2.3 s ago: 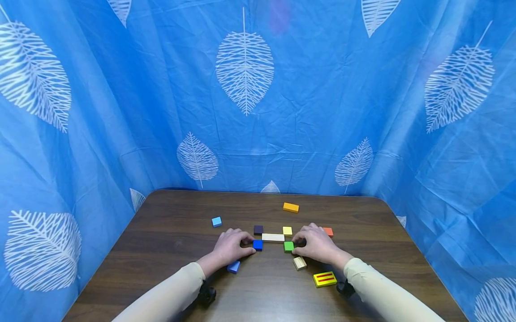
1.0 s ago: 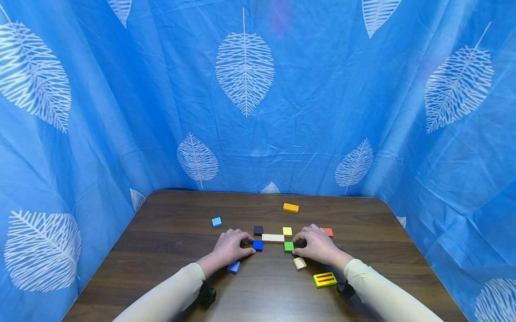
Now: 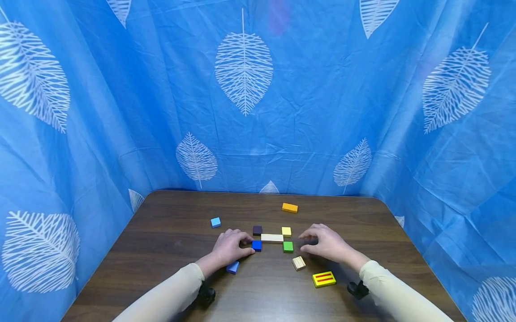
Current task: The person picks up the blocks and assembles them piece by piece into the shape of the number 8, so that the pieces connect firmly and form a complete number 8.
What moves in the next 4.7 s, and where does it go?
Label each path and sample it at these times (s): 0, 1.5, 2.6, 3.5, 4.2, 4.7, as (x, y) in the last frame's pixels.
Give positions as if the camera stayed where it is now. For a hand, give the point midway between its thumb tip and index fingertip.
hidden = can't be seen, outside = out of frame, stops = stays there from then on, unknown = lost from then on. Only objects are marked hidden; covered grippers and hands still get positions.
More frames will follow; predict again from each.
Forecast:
right hand: (302, 246) (303, 265) (301, 265) (296, 264) stops

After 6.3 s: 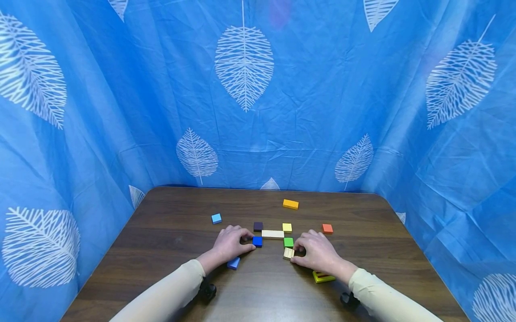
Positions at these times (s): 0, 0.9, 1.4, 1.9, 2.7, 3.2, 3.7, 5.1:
left hand: (256, 244) (256, 244) (256, 244) (256, 244) (256, 244) (256, 244) (256, 244) (246, 239)

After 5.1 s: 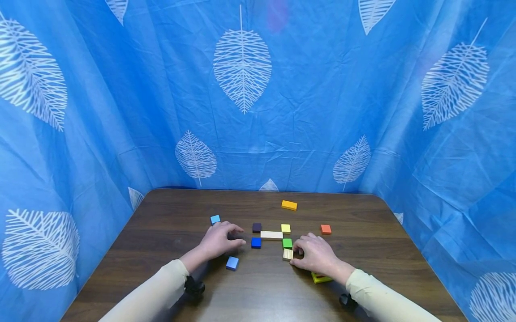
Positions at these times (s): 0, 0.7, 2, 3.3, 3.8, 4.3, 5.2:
light blue square block: (232, 263) (233, 263) (241, 256) (257, 253) stops
left hand: (245, 240) (233, 261) (239, 259) (256, 258) stops

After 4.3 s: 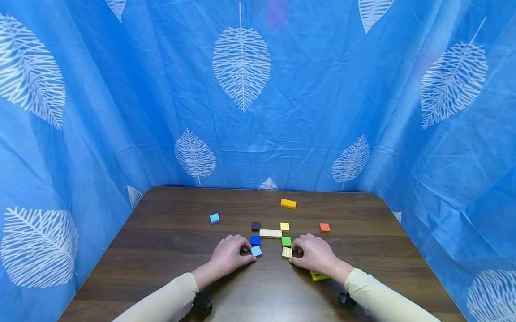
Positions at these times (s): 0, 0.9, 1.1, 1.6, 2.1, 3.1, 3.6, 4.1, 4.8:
right hand: (293, 258) (293, 258) (293, 258) (292, 258) (292, 258) (302, 253) (315, 262) (325, 271) (331, 273)

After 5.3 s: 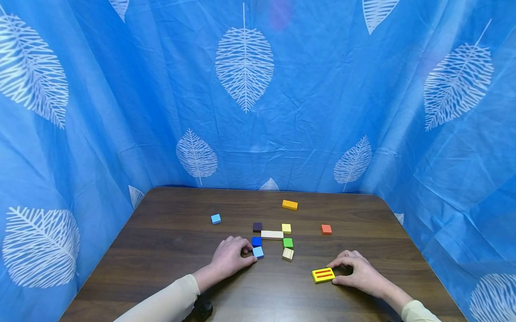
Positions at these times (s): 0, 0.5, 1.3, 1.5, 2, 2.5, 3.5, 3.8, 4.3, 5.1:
yellow block with red stripes: (323, 275) (319, 272) (281, 259) (275, 260) stops
right hand: (333, 275) (328, 274) (291, 263) (284, 264) (282, 266) (280, 267) (279, 265) (279, 265) (280, 264) (286, 259)

